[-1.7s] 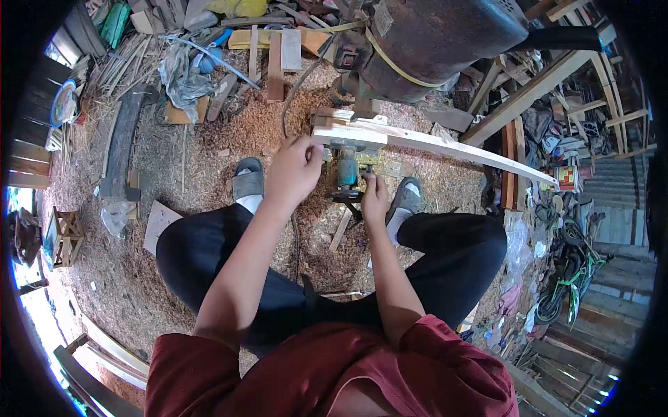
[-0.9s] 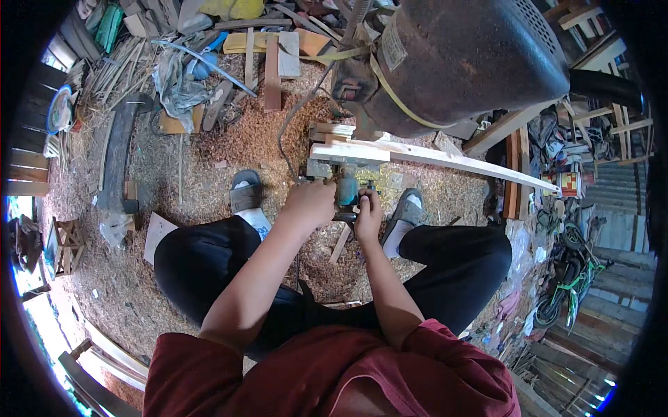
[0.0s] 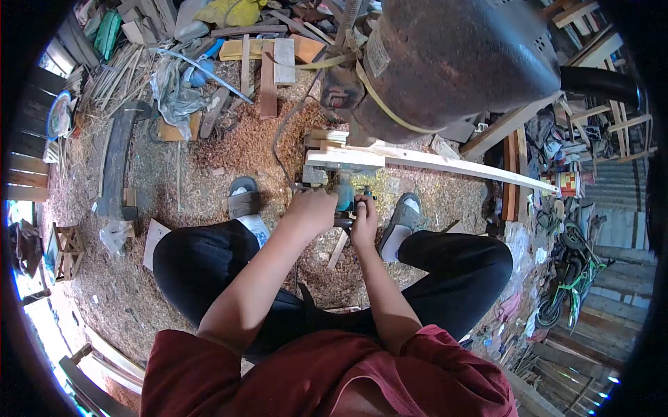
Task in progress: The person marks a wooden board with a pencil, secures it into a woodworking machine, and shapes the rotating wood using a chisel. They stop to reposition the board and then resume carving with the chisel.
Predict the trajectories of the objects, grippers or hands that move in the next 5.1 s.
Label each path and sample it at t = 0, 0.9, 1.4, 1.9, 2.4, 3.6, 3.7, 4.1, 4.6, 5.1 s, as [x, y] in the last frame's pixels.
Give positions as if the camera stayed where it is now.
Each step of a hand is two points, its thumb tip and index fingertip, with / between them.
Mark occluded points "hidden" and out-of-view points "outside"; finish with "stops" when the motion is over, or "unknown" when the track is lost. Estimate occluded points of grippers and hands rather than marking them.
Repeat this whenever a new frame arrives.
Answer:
left hand: [323, 212]/[328, 201] [314, 245]/[318, 231] [322, 242]/[320, 231] [324, 242]/[321, 227] [324, 242]/[318, 231] [327, 243]/[321, 224] [327, 244]/[320, 227] [326, 244]/[317, 230] [326, 243]/[318, 228] [325, 243]/[320, 223]
right hand: [361, 202]/[355, 201] [371, 210]/[368, 211] [363, 198]/[376, 197] [361, 195]/[374, 194] [369, 195]/[377, 195] [363, 196]/[373, 195] [363, 196]/[374, 194] [364, 196]/[371, 196] [366, 196]/[373, 195] [375, 196]/[365, 198]

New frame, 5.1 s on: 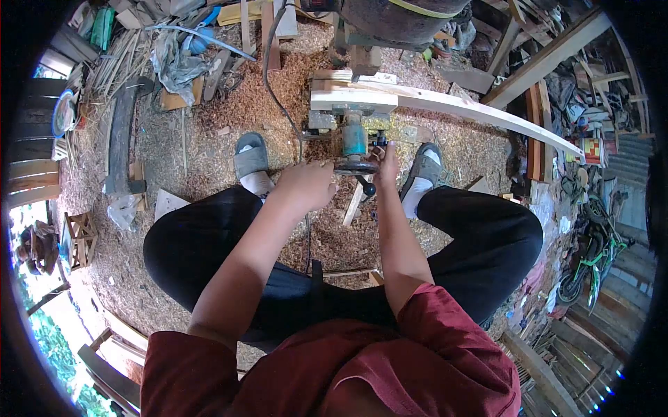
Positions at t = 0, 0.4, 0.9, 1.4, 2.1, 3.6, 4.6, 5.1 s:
black metal handwheel: [355, 168] [355, 167] [355, 167] [355, 167] [356, 168] [360, 170] [369, 207] [369, 207]
left hand: [332, 187]/[326, 166] [333, 188]/[326, 167] [332, 188]/[326, 166] [333, 188]/[326, 165] [335, 184]/[329, 166] [346, 185]/[338, 165] [487, 135]/[485, 93] [459, 107]/[477, 78]
right hand: [390, 141]/[379, 144] [387, 137]/[392, 141] [381, 141]/[381, 144] [374, 141]/[389, 140] [375, 143]/[390, 142] [389, 141]/[390, 142] unknown

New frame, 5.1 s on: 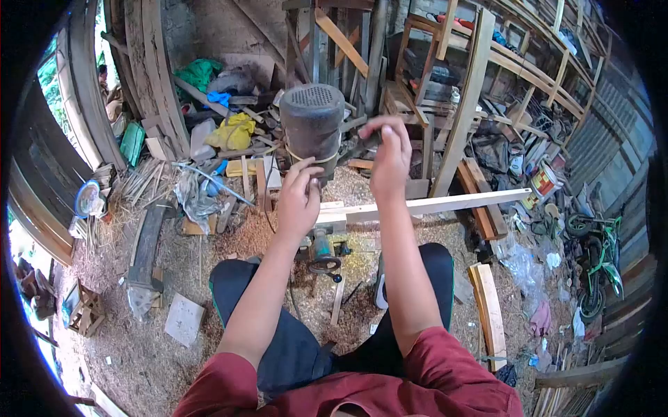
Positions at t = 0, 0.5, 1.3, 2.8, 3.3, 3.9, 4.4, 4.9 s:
green lever with black grip: [360, 141] [358, 168] [361, 173] [352, 182] [351, 179] [350, 188] [356, 190] [341, 183]
black metal handwheel: [325, 265] [325, 265] [325, 265] [328, 242] [313, 245] [316, 243] [323, 250] hidden
left hand: [314, 181]/[318, 171] [306, 189]/[312, 179] [302, 184]/[307, 167] [331, 240]/[319, 239] [303, 245]/[296, 244] [313, 234]/[307, 234] [317, 245]/[310, 245] [326, 254]/[320, 253]
right hand: [385, 131]/[372, 131] [354, 135]/[337, 144] [400, 152]/[371, 166] [351, 189]/[354, 197] [358, 198]/[361, 199] [349, 204]/[355, 205] [357, 191]/[370, 178] [379, 192]/[365, 219]

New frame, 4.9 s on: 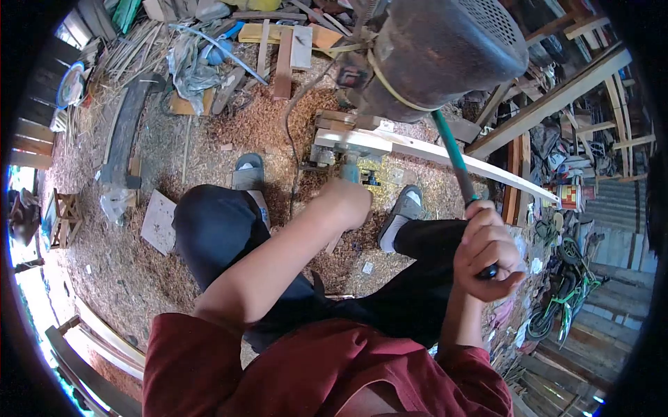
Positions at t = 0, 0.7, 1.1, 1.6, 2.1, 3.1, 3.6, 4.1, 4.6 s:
green lever with black grip: [463, 182] [497, 166] [459, 193] [496, 183] [466, 203] [468, 187] [547, 101] [557, 99] [557, 99]
black metal handwheel: hidden hidden hidden hidden [363, 214] [361, 207] [356, 211] [350, 215] [350, 215]
left hand: [364, 216]/[354, 207] [359, 227]/[354, 215] [347, 230]/[346, 223] [359, 231]/[352, 216] [347, 225]/[346, 217] [351, 222]/[345, 212] [361, 221]/[354, 209] [360, 177]/[350, 170] [331, 168]/[322, 172]
right hand: [527, 281]/[473, 268] [568, 232]/[541, 232] [486, 270]/[466, 268] [553, 242]/[522, 243] [488, 273]/[467, 268] [497, 269]/[470, 263] [624, 150]/[607, 96] [529, 160]/[511, 124] [390, 192]/[384, 191]

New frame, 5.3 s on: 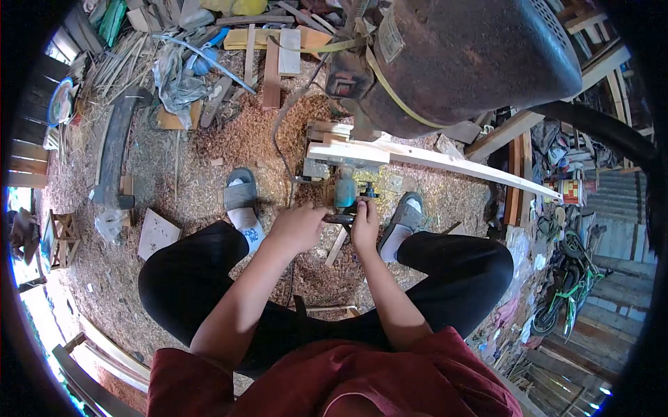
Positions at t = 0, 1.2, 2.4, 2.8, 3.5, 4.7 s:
green lever with black grip: [595, 123] [595, 123] [589, 196] [582, 202] [532, 283] [541, 273]
left hand: [320, 223]/[321, 211] [352, 95]/[280, 78] [462, 252]/[437, 227] [442, 232]/[411, 221] [457, 267]/[415, 236] [433, 274]/[392, 247]
right hand: [362, 202]/[358, 202] [403, 235]/[397, 228] unknown

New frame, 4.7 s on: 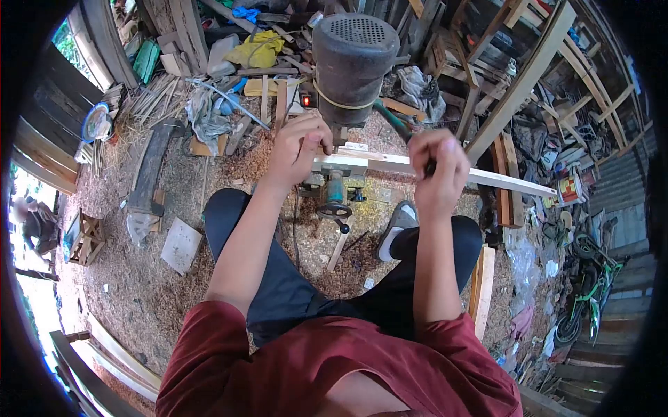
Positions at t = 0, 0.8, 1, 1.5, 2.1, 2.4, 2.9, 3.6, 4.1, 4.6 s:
green lever with black grip: [405, 133] [398, 151] [407, 123] [394, 164] [409, 117] [394, 164] [396, 165] [394, 147] [392, 157] [393, 163]
left hand: [322, 129]/[322, 149] [326, 132]/[325, 149] [335, 134]/[332, 151] [331, 137]/[325, 154] [333, 136]/[328, 152] [335, 134]/[332, 152] [360, 177]/[380, 144] [367, 151]/[387, 120] [370, 158]/[390, 133] [373, 159]/[391, 140]
right hand: [450, 138]/[417, 156] [428, 177]/[403, 185] [447, 119]/[418, 136] [423, 209]/[398, 210] [456, 105]/[424, 120] [413, 203]/[397, 210] [397, 192]/[394, 190] [387, 165]/[401, 175] [377, 172]/[388, 183] [377, 175]/[390, 188]

